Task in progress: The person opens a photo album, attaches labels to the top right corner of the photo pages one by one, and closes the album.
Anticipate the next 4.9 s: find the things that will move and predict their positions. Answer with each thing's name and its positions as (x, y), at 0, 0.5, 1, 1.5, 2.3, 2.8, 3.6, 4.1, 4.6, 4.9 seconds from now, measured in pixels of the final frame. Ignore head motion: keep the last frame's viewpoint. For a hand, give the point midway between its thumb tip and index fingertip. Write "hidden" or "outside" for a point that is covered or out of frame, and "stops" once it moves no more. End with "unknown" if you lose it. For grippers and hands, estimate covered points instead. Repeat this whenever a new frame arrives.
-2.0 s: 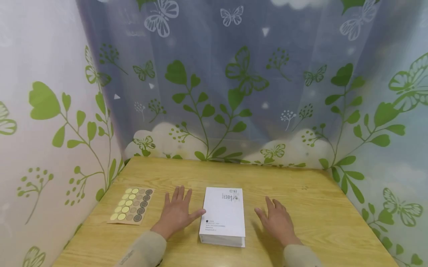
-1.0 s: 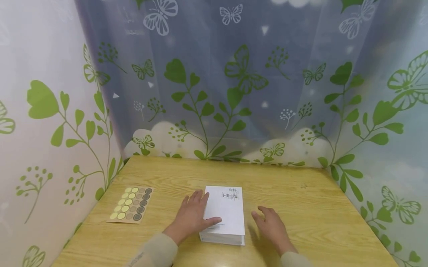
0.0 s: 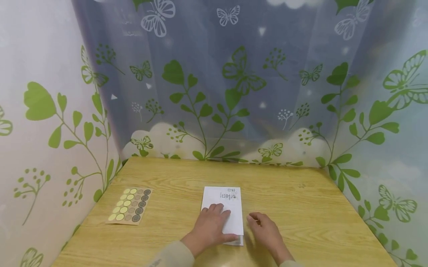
white photo album: (222, 215) (222, 216) (222, 214) (221, 213) (222, 212) (221, 212) (215, 210) (210, 211) (207, 211) (206, 213)
left hand: (233, 219) (232, 224) (232, 217) (231, 214) (224, 201) (213, 195) (191, 194) (177, 197) (167, 206) (167, 215)
right hand: (248, 211) (246, 213) (242, 214) (237, 216) (239, 217) (240, 218) (240, 218) (237, 217) stops

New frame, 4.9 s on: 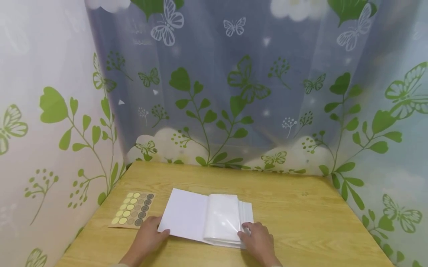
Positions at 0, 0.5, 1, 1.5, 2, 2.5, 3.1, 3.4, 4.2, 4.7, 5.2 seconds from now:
left hand: (170, 219) (182, 215) (207, 214) (224, 220) (227, 221) (228, 220) (227, 217) (226, 216) (217, 208) (208, 202) (194, 200)

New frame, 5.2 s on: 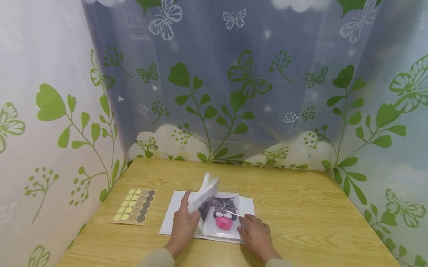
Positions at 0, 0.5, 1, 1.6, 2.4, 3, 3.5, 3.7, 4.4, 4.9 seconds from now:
white photo album: (209, 215) (209, 215) (212, 217) (220, 222) (222, 226) stops
left hand: (195, 197) (184, 204) (180, 211) (184, 223) (186, 228) (184, 224) (180, 213) (174, 207) (146, 197) (138, 203)
right hand: (238, 218) (238, 218) (245, 221) (252, 226) (256, 230) (258, 227) (253, 218) (248, 215) (241, 213) (241, 214)

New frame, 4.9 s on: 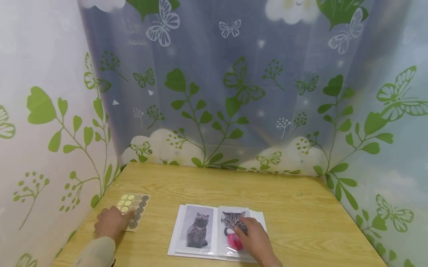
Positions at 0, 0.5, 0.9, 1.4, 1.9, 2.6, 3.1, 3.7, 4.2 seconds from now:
sheet of round labels: (129, 210) (129, 210) (130, 210) (139, 206) (158, 199) (192, 198) (209, 202) (213, 204) (220, 197)
dark round label sticker: (133, 225) (133, 225) (133, 225) (137, 222) (156, 214) (186, 214) (198, 216) (200, 218) (207, 210)
left hand: (131, 208) (129, 212) (133, 213) (139, 205) (158, 197) (190, 197) (206, 201) (210, 201) (200, 191)
right hand: (236, 219) (236, 218) (237, 218) (237, 218) (235, 218) (235, 210) (235, 198) (232, 200) (238, 197)

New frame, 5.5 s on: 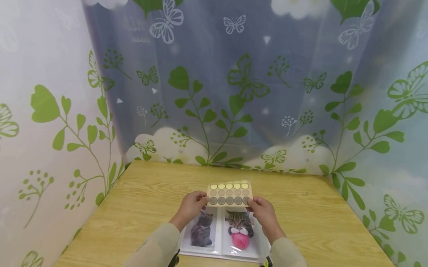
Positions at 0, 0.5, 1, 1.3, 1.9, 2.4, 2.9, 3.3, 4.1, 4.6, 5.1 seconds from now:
sheet of round labels: (229, 194) (230, 196) (228, 200) (227, 201) (226, 198) (228, 199) (228, 198) (228, 198) (228, 198) (226, 201) (220, 199)
dark round label sticker: (213, 201) (214, 201) (217, 203) (218, 205) (220, 206) hidden hidden hidden (227, 209) (233, 206) (237, 206)
left hand: (209, 194) (210, 195) (213, 197) (214, 198) (217, 201) (220, 202) (221, 203) (221, 204) (220, 201) (213, 198) (205, 192)
right hand: (246, 197) (247, 199) (249, 196) (234, 198) (220, 203) (220, 205) (221, 206) (221, 206) (225, 204) (234, 200) (239, 203)

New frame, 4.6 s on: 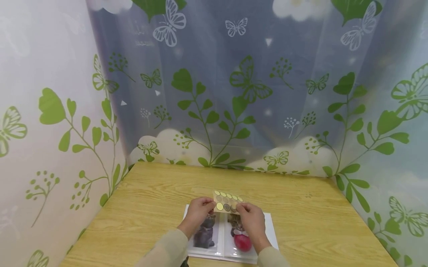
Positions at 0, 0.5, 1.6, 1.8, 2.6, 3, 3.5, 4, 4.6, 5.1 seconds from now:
sheet of round labels: (228, 202) (222, 200) (221, 193) stops
dark round label sticker: (235, 207) (239, 208) (241, 211) (240, 211) (240, 211) (239, 211) (238, 211) (234, 210) (229, 208) (224, 205)
left hand: (216, 200) (207, 193) (204, 188) (203, 189) (206, 205) (204, 216) (204, 225) (202, 229) unknown
right hand: (236, 201) (241, 204) (242, 207) (242, 208) (242, 208) (241, 207) (239, 207) (236, 207) (231, 204) (226, 202)

